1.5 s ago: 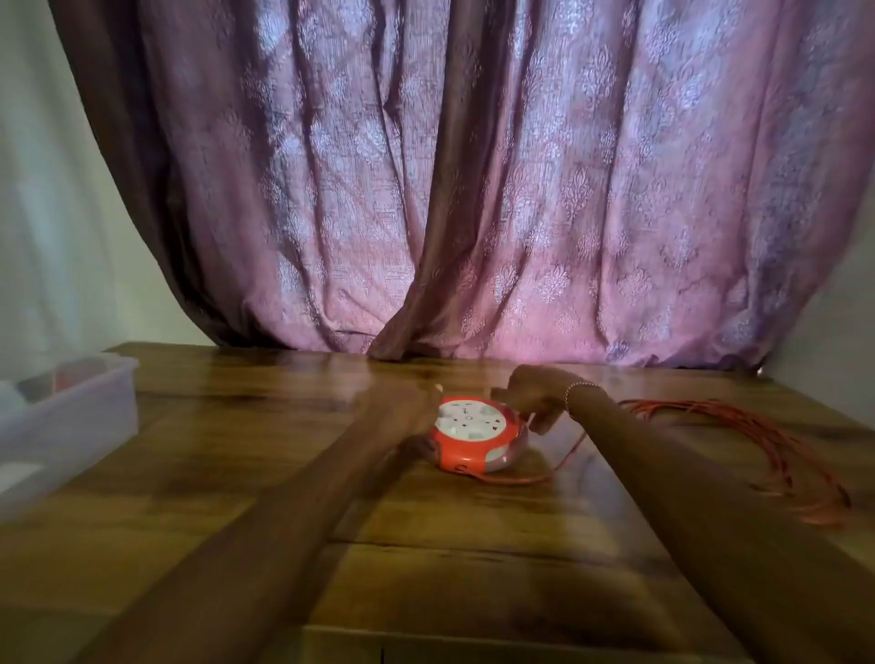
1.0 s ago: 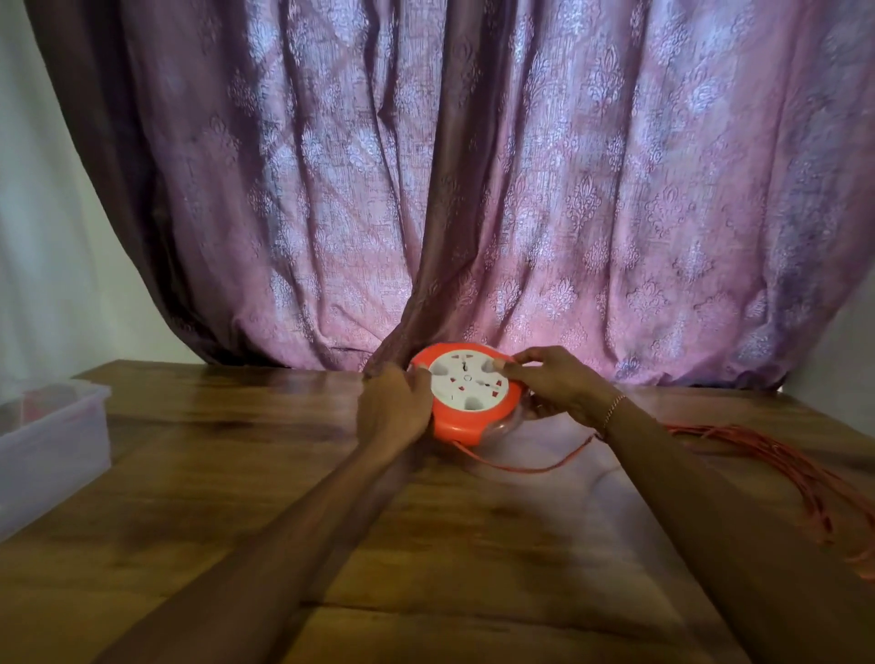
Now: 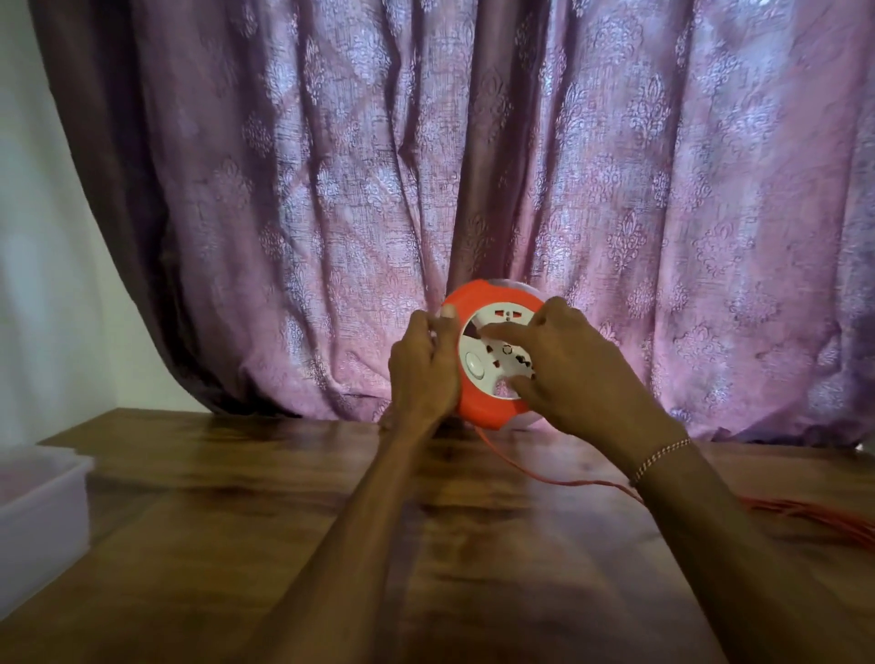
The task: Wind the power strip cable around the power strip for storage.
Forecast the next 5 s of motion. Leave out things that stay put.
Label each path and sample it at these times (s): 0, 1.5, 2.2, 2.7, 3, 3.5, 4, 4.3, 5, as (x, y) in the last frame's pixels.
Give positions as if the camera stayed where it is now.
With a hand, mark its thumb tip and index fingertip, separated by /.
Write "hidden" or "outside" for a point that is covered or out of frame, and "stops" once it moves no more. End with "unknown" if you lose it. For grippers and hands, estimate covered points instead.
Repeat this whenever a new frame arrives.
round orange and white power strip reel with cable: (498, 353) (526, 337) (521, 326) (521, 331) (525, 330) (516, 324) (520, 325) (529, 331) (505, 324)
left hand: (445, 306)/(445, 339) (469, 283)/(468, 322) (459, 269)/(456, 311) (463, 273)/(457, 311) (465, 272)/(457, 314) (455, 267)/(449, 309) (462, 267)/(456, 307) (472, 273)/(464, 308) (441, 267)/(440, 310)
right hand: (500, 381)/(477, 320) (535, 368)/(485, 317) (538, 340)/(507, 317) (540, 350)/(483, 321) (501, 353)/(504, 285) (541, 341)/(502, 319) (531, 359)/(481, 315) (496, 334)/(530, 275) (554, 359)/(479, 328)

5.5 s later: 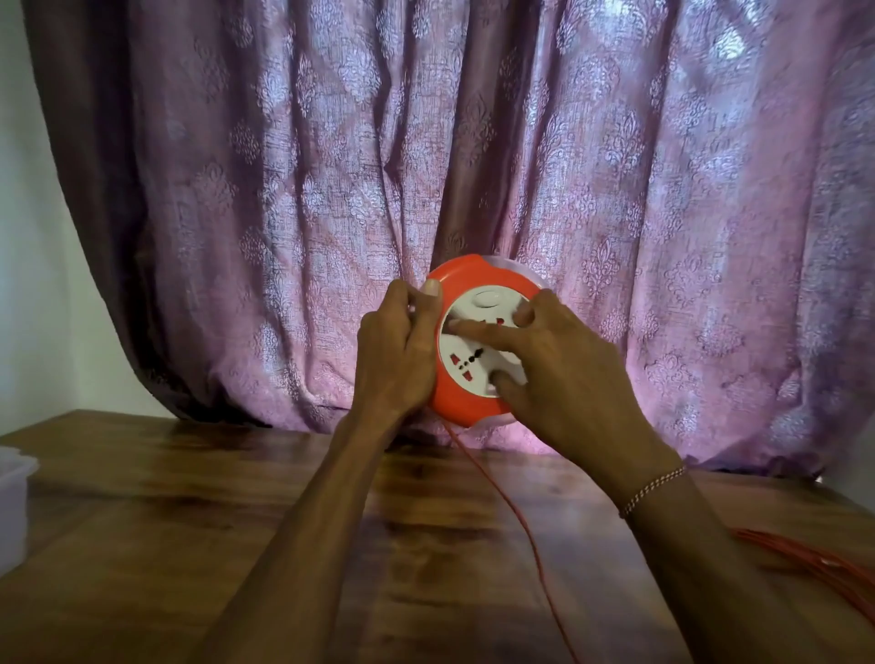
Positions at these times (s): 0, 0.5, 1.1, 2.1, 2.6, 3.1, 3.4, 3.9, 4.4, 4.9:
right hand: (487, 373)/(453, 317) (510, 335)/(494, 316) (489, 393)/(453, 331) (518, 363)/(459, 326) (475, 360)/(489, 288) (515, 343)/(505, 320) (515, 366)/(456, 326) (478, 323)/(517, 290) (508, 374)/(448, 328) (462, 345)/(490, 281)

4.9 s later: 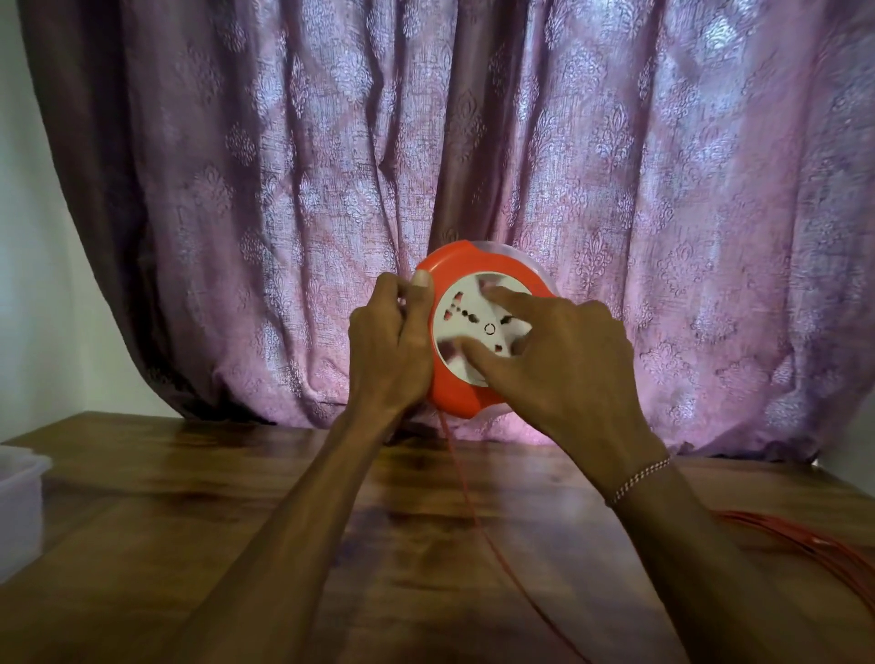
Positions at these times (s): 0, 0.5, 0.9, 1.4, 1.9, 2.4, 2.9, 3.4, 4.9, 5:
right hand: (454, 337)/(481, 275) (507, 354)/(459, 297) (498, 364)/(443, 318) (461, 325)/(503, 277) (495, 382)/(446, 326) (464, 343)/(490, 280) (513, 360)/(468, 321) (476, 363)/(463, 295) (464, 312)/(516, 277) (482, 307)/(505, 281)

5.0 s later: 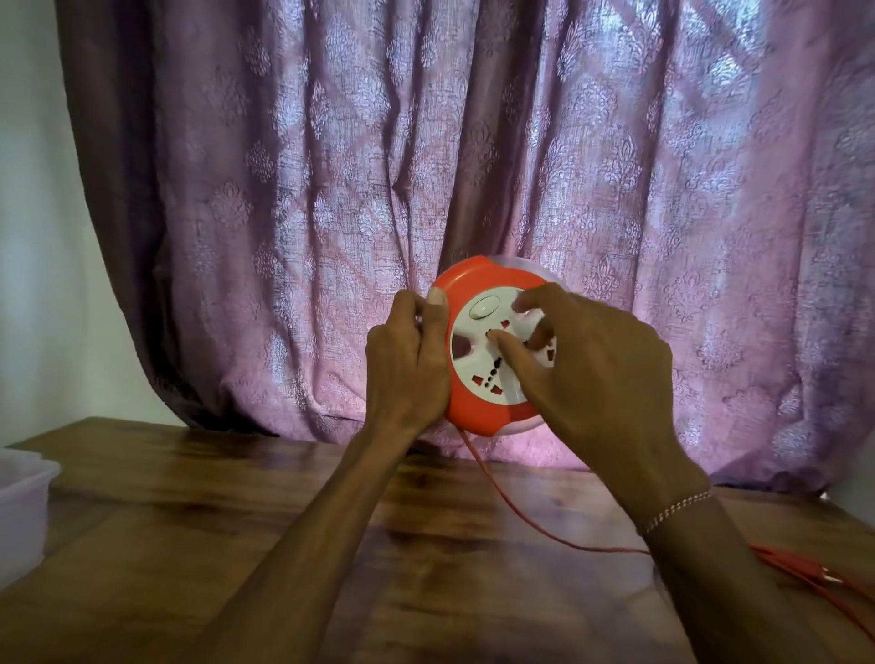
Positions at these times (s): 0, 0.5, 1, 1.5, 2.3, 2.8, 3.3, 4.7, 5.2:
right hand: (493, 330)/(515, 305) (514, 377)/(456, 335) (469, 342)/(517, 294) (528, 381)/(462, 348) (482, 330)/(522, 300) (519, 381)/(471, 332) (486, 376)/(482, 302) (517, 381)/(467, 333) (506, 312)/(534, 305)

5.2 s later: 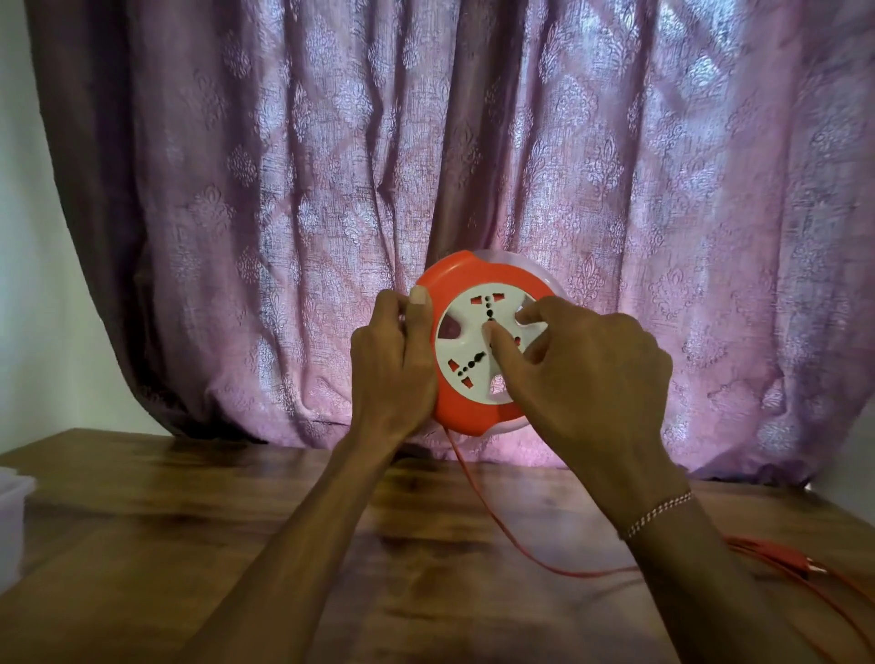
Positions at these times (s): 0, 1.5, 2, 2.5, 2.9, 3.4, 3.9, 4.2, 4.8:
right hand: (490, 314)/(518, 307) (503, 378)/(457, 327) (472, 372)/(463, 300) (496, 334)/(498, 315) (496, 377)/(447, 324) (460, 336)/(511, 294) (502, 382)/(458, 338) (502, 385)/(448, 342) (455, 345)/(497, 293)

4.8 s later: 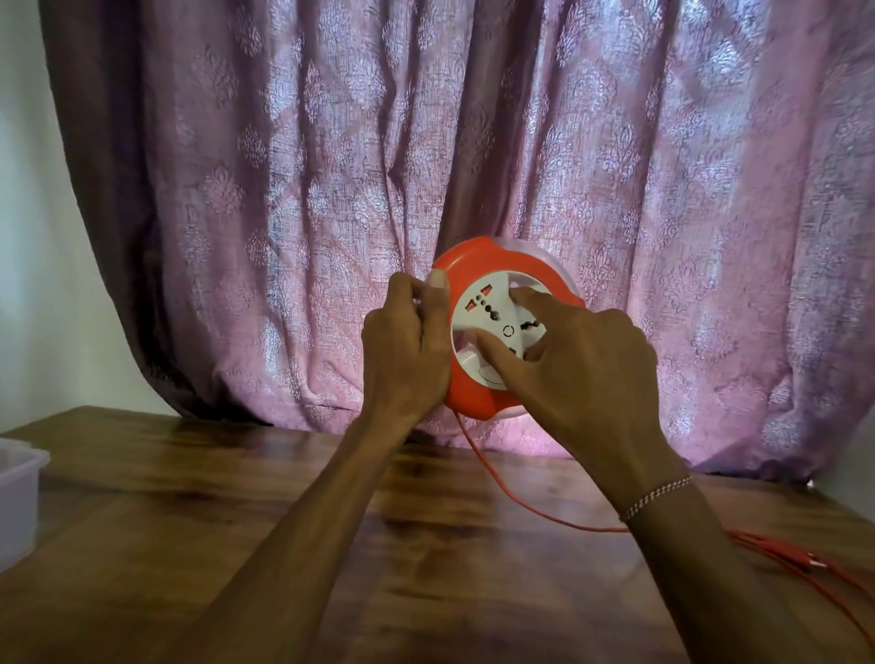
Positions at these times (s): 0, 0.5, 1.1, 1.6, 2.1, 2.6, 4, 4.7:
right hand: (468, 330)/(511, 279) (519, 364)/(456, 332) (471, 331)/(514, 277) (528, 358)/(480, 327) (493, 364)/(472, 292) (504, 319)/(513, 293) (537, 363)/(483, 326) (477, 321)/(519, 272)

